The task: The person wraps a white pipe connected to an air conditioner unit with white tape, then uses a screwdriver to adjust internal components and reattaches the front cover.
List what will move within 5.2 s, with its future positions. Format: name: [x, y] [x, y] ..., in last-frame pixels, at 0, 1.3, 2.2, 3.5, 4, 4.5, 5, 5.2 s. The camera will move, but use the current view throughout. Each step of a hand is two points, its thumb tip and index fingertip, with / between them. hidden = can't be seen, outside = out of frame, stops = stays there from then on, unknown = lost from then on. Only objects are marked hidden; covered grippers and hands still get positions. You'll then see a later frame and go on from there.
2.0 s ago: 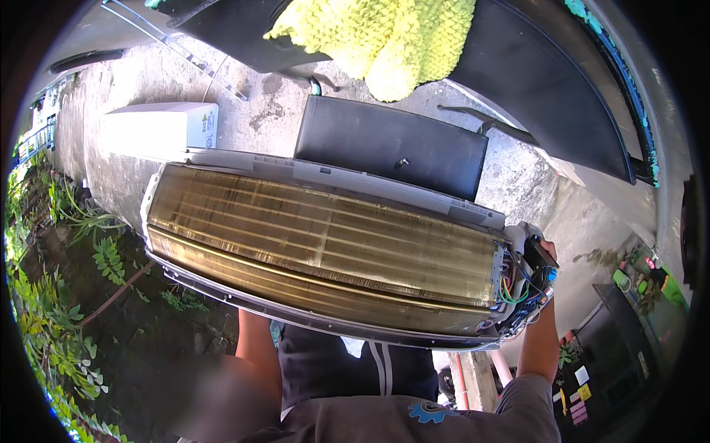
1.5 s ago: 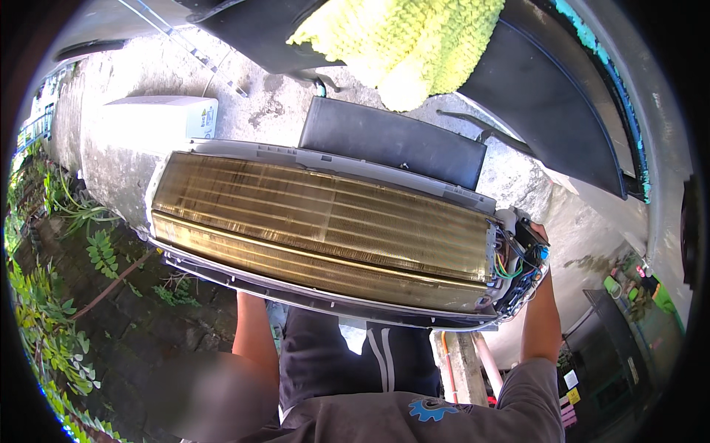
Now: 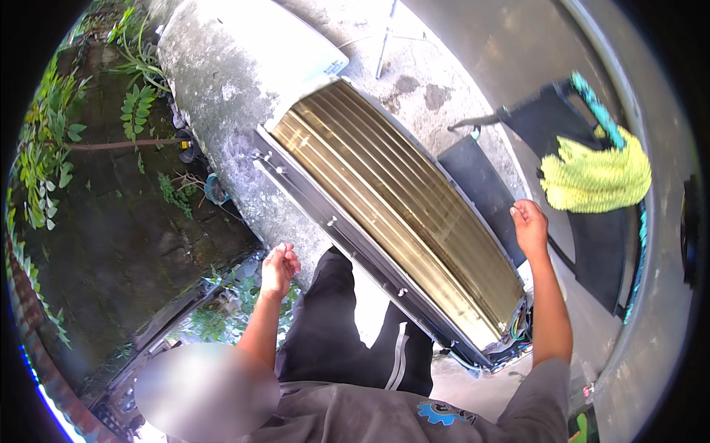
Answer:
dark-handled screwdriver: hidden hidden hidden hidden hidden [445, 434] outside outside
left hand: [280, 244]/[290, 247] [252, 241]/[260, 245] [385, 370]/[386, 368] [400, 373]/[398, 370] [384, 359]/[384, 356] [414, 371]/[418, 370] [458, 402]/[462, 399] [476, 394]/[479, 390]
right hand: [512, 210]/[515, 205] [250, 246]/[250, 239] [401, 374]/[402, 373] [382, 422]/[380, 417] [396, 416]/[399, 411] [444, 438]/[443, 442] outside outside

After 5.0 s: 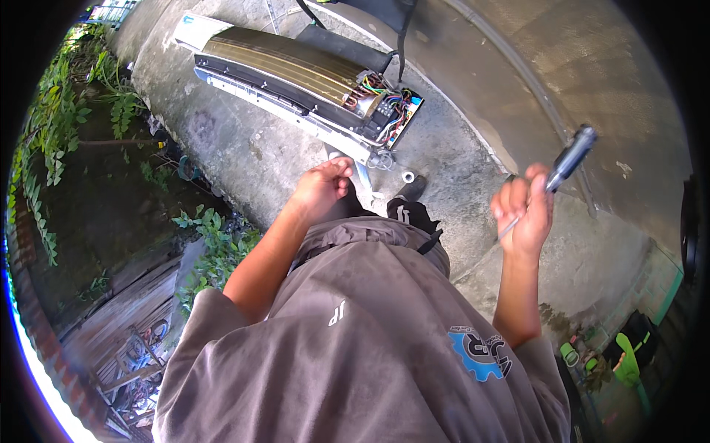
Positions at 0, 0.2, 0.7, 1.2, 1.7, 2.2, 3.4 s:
dark-handled screwdriver: [560, 169] [582, 178] [442, 154] [442, 166] [442, 156] [446, 146] [421, 107]
small metal screw: hidden hidden [389, 144] [394, 150] [391, 134] [396, 129] hidden
left hand: [343, 163]/[351, 164] [362, 151]/[368, 151] [381, 138]/[386, 144] [390, 143]/[395, 150] [385, 127]/[393, 132] [390, 124]/[398, 128] [387, 125]/[385, 120]
right hand: [548, 190]/[528, 168] [592, 204]/[577, 152] [450, 160]/[460, 151] [453, 171]/[463, 166] [454, 161]/[464, 158] [454, 151]/[469, 148] [422, 115]/[429, 103]

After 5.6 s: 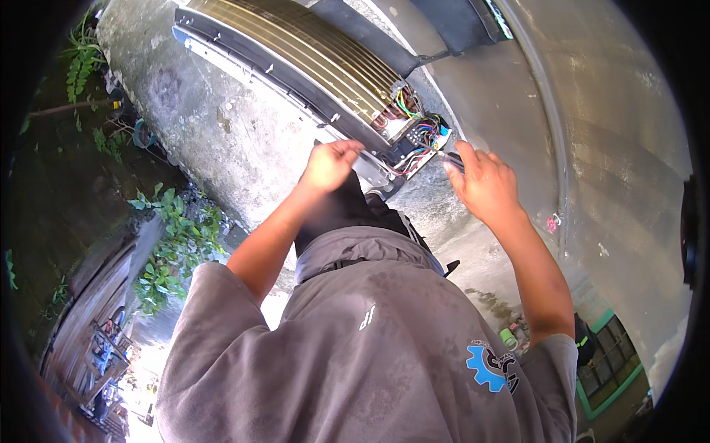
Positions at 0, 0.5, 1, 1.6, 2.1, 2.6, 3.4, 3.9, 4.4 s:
dark-handled screwdriver: [450, 158] [440, 146] [449, 152] [460, 155] [466, 146] [501, 161] [209, 70] [172, 24] [122, 48]
left hand: [354, 148]/[359, 146] [368, 180]/[370, 176] [337, 172]/[340, 168] [215, 194]/[219, 190] [208, 258]/[210, 257] [182, 245]/[185, 246] [134, 161]/[138, 156] [121, 104]/[122, 103] [97, 63]/[102, 63]
right hand: [451, 167]/[462, 151] [451, 166]/[467, 152] [449, 171]/[467, 174] [458, 143]/[477, 135] [466, 138]/[483, 130] [522, 154]/[536, 156] [224, 81]/[225, 71] [187, 37]/[195, 30] [133, 54]/[139, 53]

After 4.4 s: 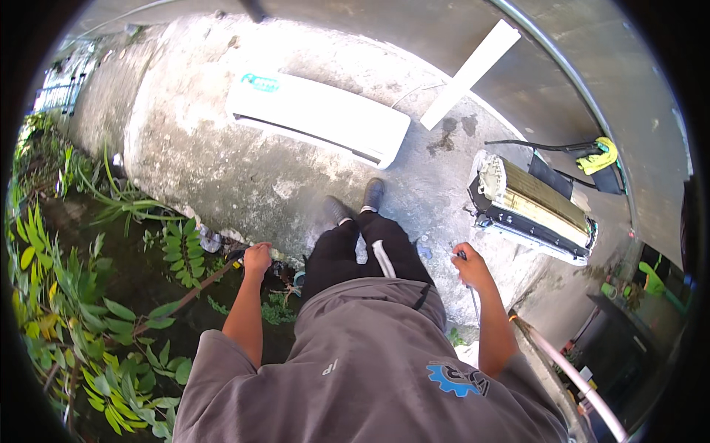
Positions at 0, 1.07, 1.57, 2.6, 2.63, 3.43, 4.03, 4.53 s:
white air conditioner front cover: [319, 116] [318, 124] [322, 121] [318, 117] [318, 117] [309, 76] stops
dark-handled screwdriver: [464, 260] [420, 179] hidden hidden hidden [406, 151] stops
left hand: [265, 250]/[271, 247] [222, 100]/[219, 110] [222, 91]/[220, 101] [215, 71]/[210, 80] [214, 68]/[207, 79] [178, 71]/[184, 81] [175, 79]/[183, 85] [214, 124]/[211, 127]
right hand: [453, 257]/[454, 253] [423, 161]/[427, 156] [409, 139]/[405, 152] [423, 119]/[421, 125] [424, 117]/[422, 124] [405, 21]/[400, 31] [416, 30]/[412, 36] [429, 83]/[442, 94]

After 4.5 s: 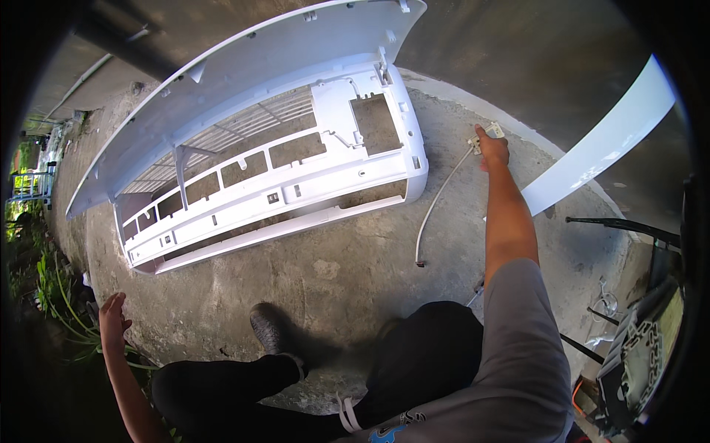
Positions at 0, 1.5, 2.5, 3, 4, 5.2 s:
white display module with cable: [488, 135] [205, 135] [198, 135] [193, 145] [192, 137] [206, 153]
left hand: [119, 295]/[123, 295] [200, 136]/[209, 141] [188, 138]/[201, 144] [183, 141]/[193, 148] [178, 156]/[204, 171] [178, 153]/[193, 163]
right hand: [477, 128]/[498, 145] [209, 157]/[218, 128] [210, 148]/[210, 128] [202, 146]/[214, 124] [217, 123]/[189, 133] [231, 177]/[236, 134]

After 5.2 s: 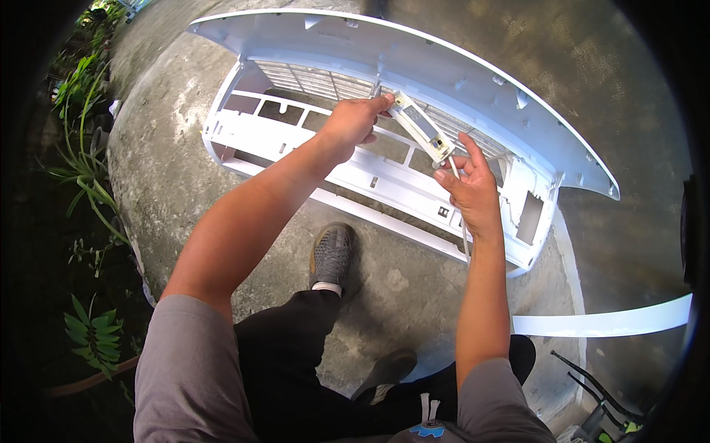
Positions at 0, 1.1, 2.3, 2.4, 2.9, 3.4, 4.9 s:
white display module with cable: [420, 126] [416, 76] [426, 70] stops
left hand: [389, 95]/[389, 116] [401, 57]/[398, 78] [405, 55]/[403, 71] stops
right hand: [438, 171]/[455, 139] [448, 94]/[448, 93] [468, 84]/[452, 92] stops

